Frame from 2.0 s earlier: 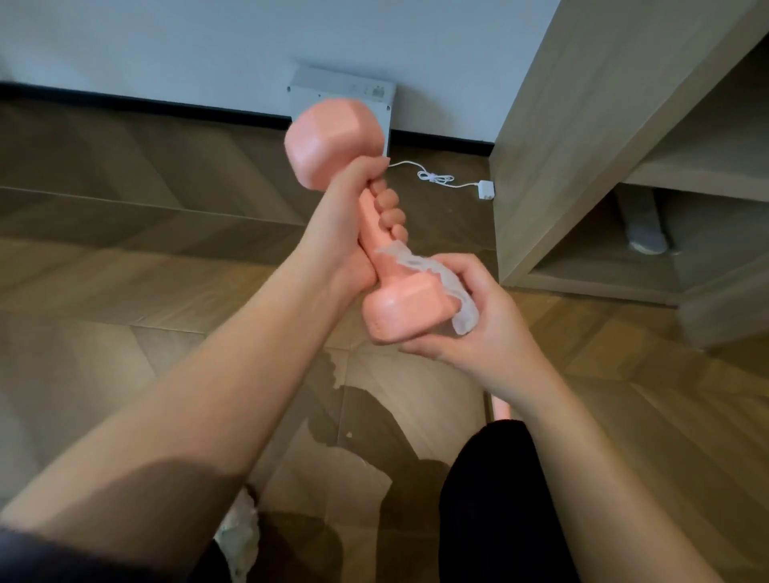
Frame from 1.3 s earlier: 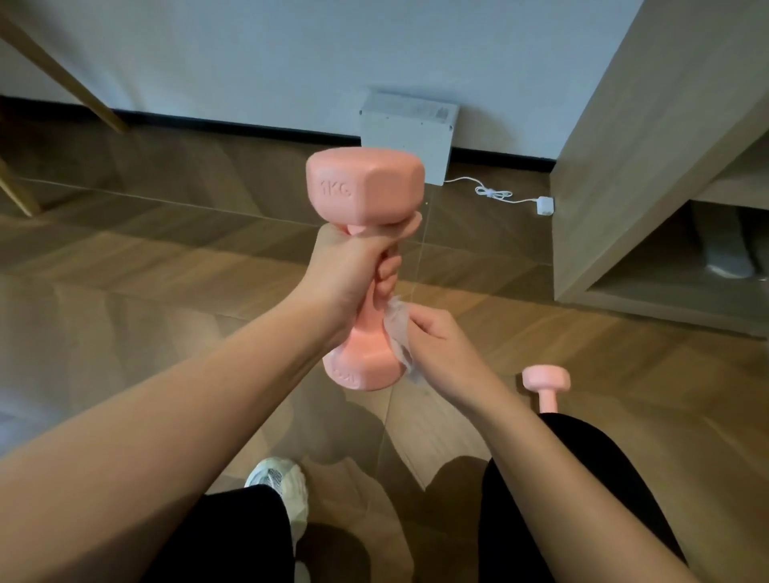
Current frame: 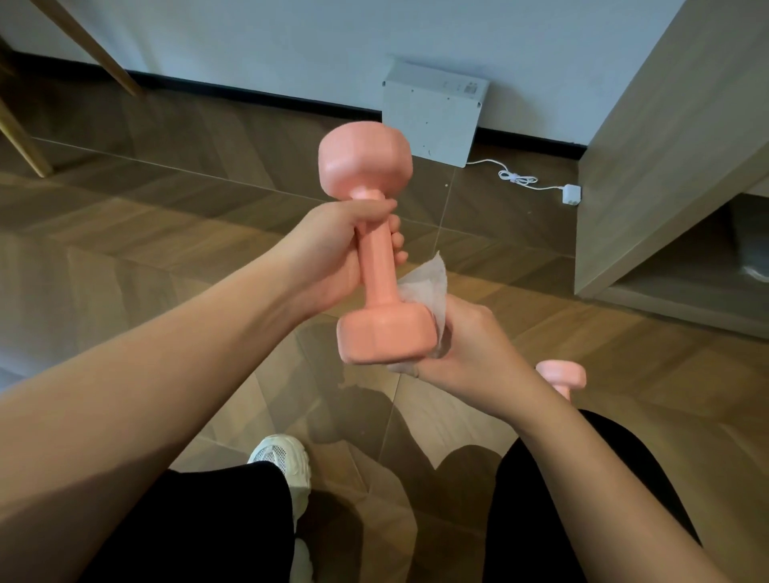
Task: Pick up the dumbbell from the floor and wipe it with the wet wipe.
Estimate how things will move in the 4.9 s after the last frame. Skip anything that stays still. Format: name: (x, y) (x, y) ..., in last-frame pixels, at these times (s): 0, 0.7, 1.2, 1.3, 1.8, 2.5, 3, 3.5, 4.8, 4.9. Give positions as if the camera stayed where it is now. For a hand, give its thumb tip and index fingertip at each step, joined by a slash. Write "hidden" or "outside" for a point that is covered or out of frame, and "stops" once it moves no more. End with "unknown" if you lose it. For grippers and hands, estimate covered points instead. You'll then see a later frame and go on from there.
pink 1 kg dumbbell: (376, 246) (363, 256) (366, 262) (375, 265) (369, 261) (389, 261) (375, 260) stops
white wet wipe: (428, 293) (418, 302) (412, 307) (418, 313) (416, 321) (429, 318) (422, 322) (426, 324) (421, 333) (427, 330)
left hand: (395, 209)/(400, 208) (404, 202)/(379, 227) (404, 218)/(385, 234) (414, 222)/(389, 241) (416, 215)/(380, 236) (433, 222)/(414, 234) (424, 216)/(385, 231) (432, 215)/(406, 233) (426, 215)/(398, 233) (422, 210)/(387, 229)
right hand: (385, 363)/(383, 304) (376, 358)/(372, 313) (378, 365)/(371, 332) (382, 372)/(378, 328) (377, 385)/(381, 327) (378, 387)/(391, 315) (377, 382)/(379, 317) (381, 387)/(403, 339) (374, 389)/(397, 310) (378, 389)/(392, 312)

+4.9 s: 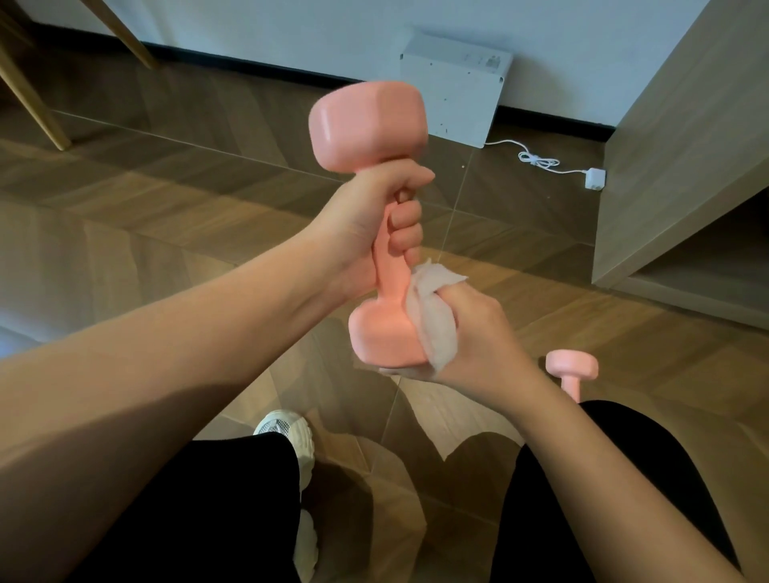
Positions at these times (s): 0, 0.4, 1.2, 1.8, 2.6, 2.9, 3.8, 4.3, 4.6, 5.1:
pink 1 kg dumbbell: (384, 234) (395, 248) (394, 241) (375, 240) (399, 244) (403, 247) (384, 236) (401, 247) (405, 245) (414, 249)
white wet wipe: (433, 310) (436, 321) (454, 311) (414, 317) (430, 326) (423, 333) (391, 333) (411, 330) (416, 328) (431, 311)
left hand: (433, 182)/(394, 200) (449, 196)/(416, 213) (446, 183)/(395, 203) (424, 196)/(394, 210) (458, 206)/(417, 217) (463, 206)/(440, 217) (438, 208)/(414, 213) (455, 225)/(434, 230) (461, 222)/(433, 227) (472, 232)/(429, 221)
right hand: (380, 367)/(398, 290) (386, 379)/(401, 301) (394, 385)/(400, 304) (411, 318)/(382, 313) (380, 380)/(386, 295) (378, 374)/(409, 301) (394, 357)/(388, 286) (429, 311)/(411, 285) (400, 321)/(389, 326) (424, 309)/(386, 311)

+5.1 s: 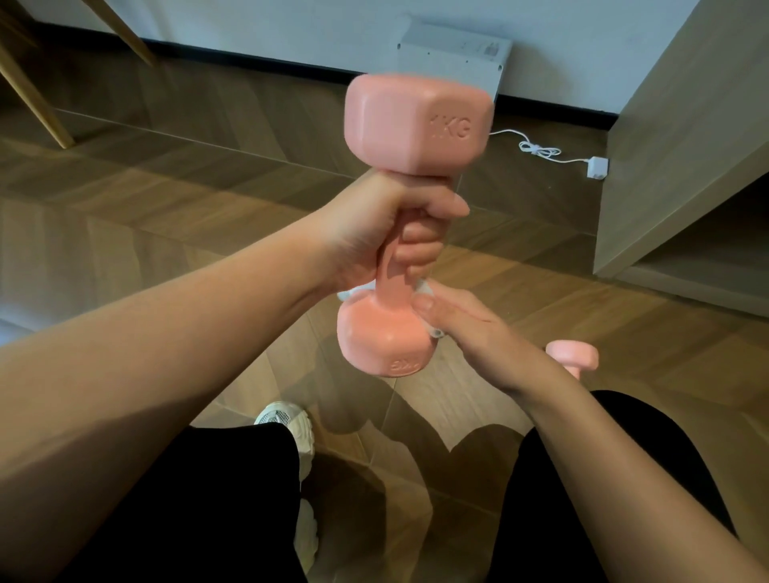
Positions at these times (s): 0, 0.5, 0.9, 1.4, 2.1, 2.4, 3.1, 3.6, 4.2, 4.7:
pink 1 kg dumbbell: (399, 234) (386, 271) (368, 300) (364, 298) (377, 303) (360, 295) (367, 297) (368, 308) (369, 304) (380, 296)
white wet wipe: (421, 298) (507, 244) (455, 225) (451, 232) (457, 208) (437, 235) (465, 232) (442, 238) (457, 227) (465, 225)
left hand: (457, 216)/(413, 205) (428, 269)/(428, 277) (425, 270)/(407, 272) (427, 271)/(414, 272) (433, 281)/(425, 287) (409, 273)/(400, 279) (410, 273)/(401, 281) (411, 292)/(406, 298) (421, 299)/(411, 302) (429, 298)/(424, 300)
right hand: (412, 296)/(376, 299) (526, 235)/(491, 219) (463, 250)/(433, 212) (470, 258)/(438, 238) (478, 234)/(444, 237) (463, 261)/(430, 264) (479, 257)/(450, 262) (470, 257)/(430, 258) (486, 254)/(450, 256) (493, 247)/(456, 255)

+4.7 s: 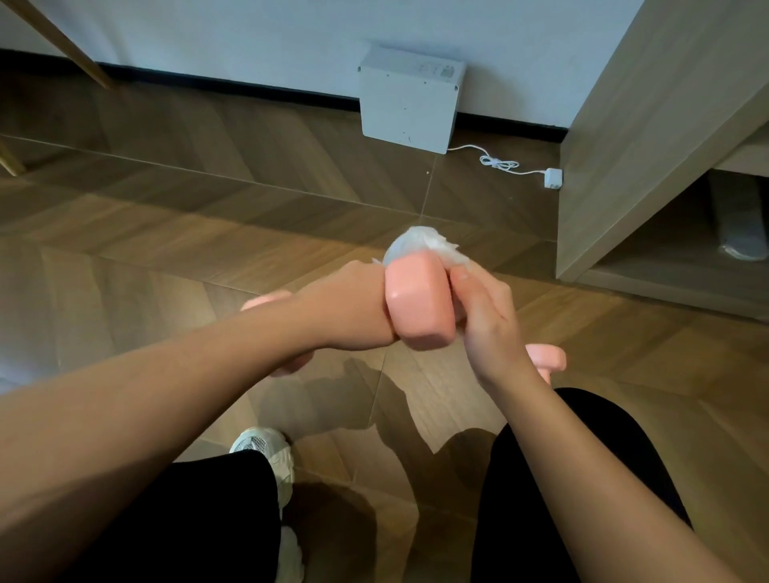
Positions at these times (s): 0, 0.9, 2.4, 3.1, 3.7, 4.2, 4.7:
pink 1 kg dumbbell: (348, 315) (326, 301) (390, 189) (459, 117) (457, 122) (494, 139) (513, 182)
white wet wipe: (423, 244) (431, 284) (559, 209) (631, 164) (615, 174) (614, 195) (626, 241)
left hand: (396, 314)/(391, 316) (371, 305)/(360, 309) (412, 142)/(393, 177) (483, 54)/(457, 95) (494, 76)/(464, 106) (524, 72)/(505, 109) (540, 113)/(524, 156)
right hand: (451, 263)/(417, 273) (380, 345)/(397, 265) (490, 274)/(500, 186) (524, 233)/(578, 138) (501, 254)/(559, 154) (506, 278)/(584, 158) (521, 325)/(563, 231)

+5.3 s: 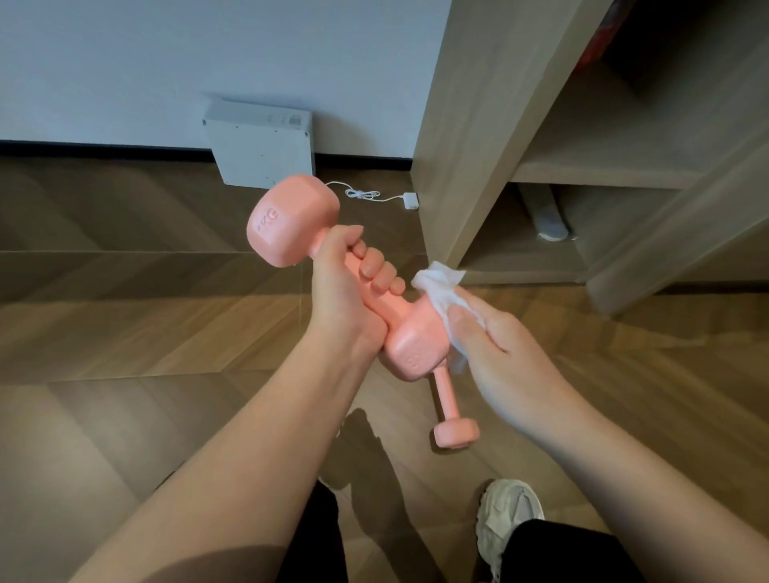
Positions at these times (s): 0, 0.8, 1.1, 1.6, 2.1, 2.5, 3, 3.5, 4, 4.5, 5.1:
pink 1 kg dumbbell: (357, 279) (368, 266) (341, 260) (367, 259) (364, 273) (348, 265) (341, 270) (324, 266) (341, 275) (351, 271) (347, 268)
white wet wipe: (445, 293) (439, 309) (450, 299) (466, 292) (456, 273) (445, 277) (426, 292) (421, 299) (419, 293) (428, 301) (427, 307)
left hand: (368, 233)/(355, 259) (390, 229)/(371, 256) (354, 217)/(338, 239) (384, 213)/(371, 245) (368, 213)/(349, 245) (355, 206)/(334, 236) (355, 210)/(334, 240) (337, 207)/(313, 240) (361, 216)/(339, 247) (372, 214)/(339, 255) (378, 217)/(342, 246)
right hand: (449, 304)/(419, 279) (428, 298)/(401, 309) (492, 265)/(422, 287) (444, 281)/(398, 290) (446, 276)/(429, 283) (449, 276)/(425, 275) (451, 311)/(449, 344) (427, 328)/(416, 354) (413, 331)/(398, 319) (378, 376)/(388, 302) (371, 379)/(409, 341)

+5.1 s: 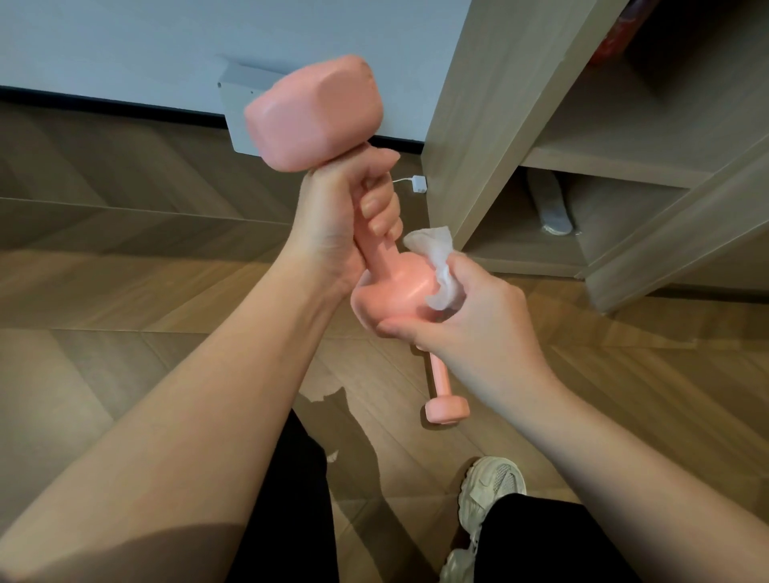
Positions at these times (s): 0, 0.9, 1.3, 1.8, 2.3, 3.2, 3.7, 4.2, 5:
pink 1 kg dumbbell: (362, 214) (360, 234) (350, 223) (354, 212) (362, 226) (373, 237) (348, 219) (345, 218) (354, 223)
white wet wipe: (436, 260) (426, 265) (430, 258) (432, 260) (433, 271) (444, 276) (429, 260) (427, 273) (439, 283)
left hand: (395, 169)/(360, 188) (382, 181)/(360, 195) (369, 178)/(351, 192) (387, 171)/(357, 187) (396, 192)/(349, 196) (396, 185)/(384, 197) (370, 173)/(347, 193) (379, 177)/(350, 193) (385, 183)/(341, 183)
right hand: (376, 323)/(416, 293) (367, 341)/(393, 277) (365, 330)/(405, 265) (371, 339)/(399, 259) (384, 362)/(380, 276) (378, 355)/(405, 282) (360, 344)/(394, 261) (371, 348)/(397, 271) (393, 364)/(366, 277)

